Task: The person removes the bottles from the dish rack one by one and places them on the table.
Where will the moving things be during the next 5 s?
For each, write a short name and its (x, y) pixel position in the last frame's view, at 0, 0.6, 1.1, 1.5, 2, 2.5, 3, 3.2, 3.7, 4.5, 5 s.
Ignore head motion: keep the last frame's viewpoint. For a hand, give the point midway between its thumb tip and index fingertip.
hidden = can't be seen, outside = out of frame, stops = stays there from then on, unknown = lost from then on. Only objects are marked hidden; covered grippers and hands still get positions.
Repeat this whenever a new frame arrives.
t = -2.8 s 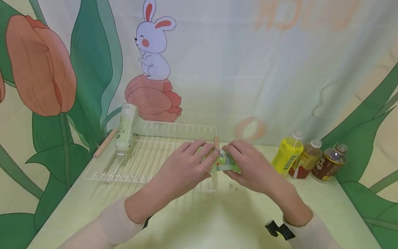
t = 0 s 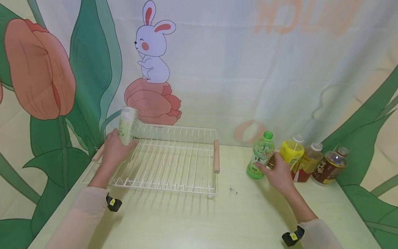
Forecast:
pale green bottle with white cap: (126, 131) (131, 130) (132, 130) (133, 130) (138, 131) (172, 130) (206, 157) (207, 164) (211, 167) (229, 152) (231, 155)
left hand: (133, 134) (136, 137) (136, 138) (134, 140) (136, 141) (165, 138) (193, 155) (199, 159) (204, 163) (187, 148) (185, 145)
right hand: (256, 155) (255, 156) (256, 158) (257, 163) (260, 169) (238, 166) (219, 156) (216, 161) (217, 165) (228, 153) (228, 154)

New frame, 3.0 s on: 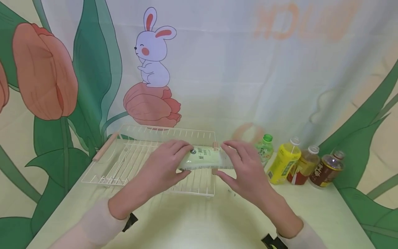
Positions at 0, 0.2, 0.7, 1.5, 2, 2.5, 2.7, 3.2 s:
pale green bottle with white cap: (204, 158) (205, 165) (209, 169) (227, 154) (230, 157) (228, 159) stops
left hand: (192, 157) (198, 161) (202, 165) (186, 150) (184, 147) (185, 154) (186, 158) unknown
right hand: (217, 157) (214, 162) (215, 167) (226, 155) (226, 156) (225, 159) (225, 163) unknown

